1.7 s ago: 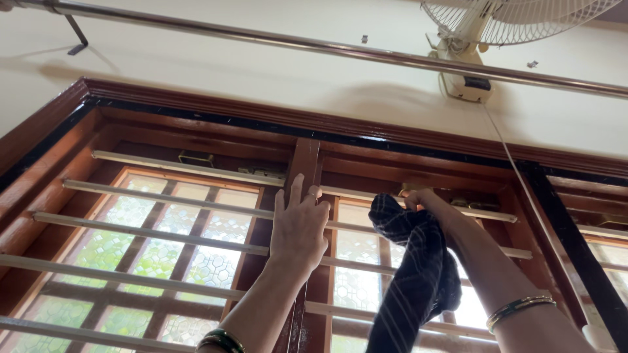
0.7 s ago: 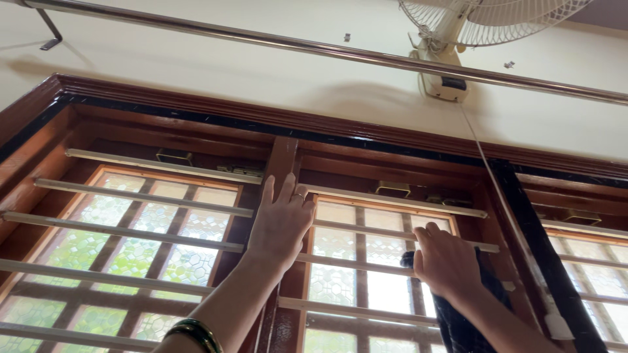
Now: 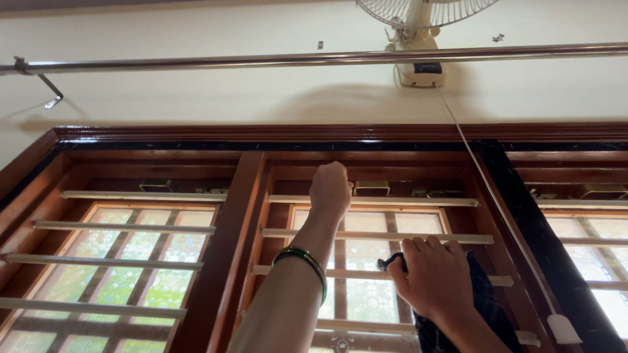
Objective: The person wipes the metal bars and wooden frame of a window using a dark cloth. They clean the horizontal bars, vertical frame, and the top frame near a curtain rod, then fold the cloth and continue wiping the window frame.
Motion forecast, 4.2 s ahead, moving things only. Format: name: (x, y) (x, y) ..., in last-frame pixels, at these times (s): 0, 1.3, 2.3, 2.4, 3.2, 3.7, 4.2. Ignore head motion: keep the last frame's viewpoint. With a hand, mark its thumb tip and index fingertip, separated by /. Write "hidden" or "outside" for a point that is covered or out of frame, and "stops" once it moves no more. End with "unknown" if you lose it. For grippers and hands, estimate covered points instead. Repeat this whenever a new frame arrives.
dark blue plaid cloth: (476, 299) (464, 308) (464, 310) (465, 313) stops
left hand: (352, 182)/(344, 189) (358, 188)/(342, 185) (332, 237)/(332, 231) (327, 247)/(333, 241) (345, 183)/(344, 178) (345, 180)/(341, 181) (348, 192)/(368, 189)
right hand: (399, 259)/(408, 256) (391, 258)/(396, 253) stops

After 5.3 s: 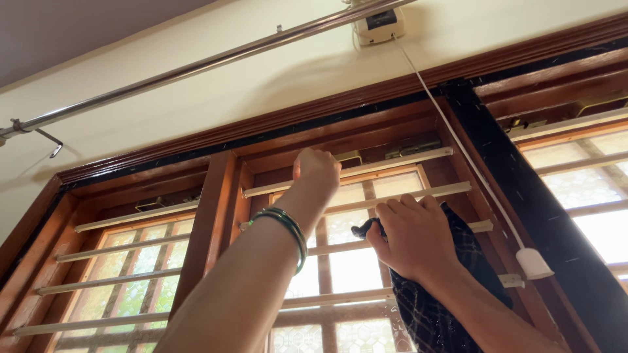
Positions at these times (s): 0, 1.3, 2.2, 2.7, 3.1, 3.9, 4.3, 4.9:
dark blue plaid cloth: (463, 270) (468, 267) (468, 264) (467, 261) (469, 263) (456, 297) (492, 315) hidden
left hand: (324, 183)/(326, 177) (306, 192)/(325, 172) (334, 162)/(325, 152) (335, 173)/(333, 174) (328, 162)/(330, 165) (344, 272)/(345, 249) outside unknown
right hand: (376, 224)/(385, 219) (380, 223)/(389, 213) (381, 223)/(390, 217) (378, 222)/(388, 216) (380, 222)/(388, 216) (395, 236)/(400, 222) (425, 233)/(411, 215) unknown

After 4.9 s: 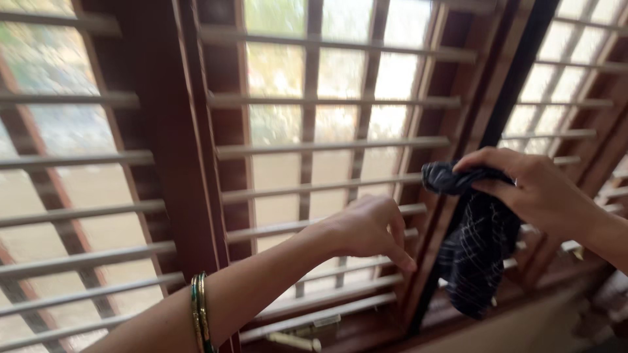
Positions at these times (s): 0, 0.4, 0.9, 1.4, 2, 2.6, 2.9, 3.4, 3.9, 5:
dark blue plaid cloth: (479, 235) (441, 320) (444, 329) (418, 308) (392, 314) (385, 331) (369, 321) (405, 195) outside outside
left hand: (410, 272)/(397, 245) (480, 302)/(464, 276) (448, 284)/(449, 290) (424, 266)/(428, 269) (393, 271)/(399, 276) (396, 292)/(396, 302) (378, 319)/(375, 314) (398, 232)/(418, 199) outside outside
right hand: (469, 184)/(459, 166) (468, 262)/(471, 244) outside outside/(443, 351) outside outside/(503, 351) (499, 318)/(488, 284) (435, 179)/(430, 157) outside outside

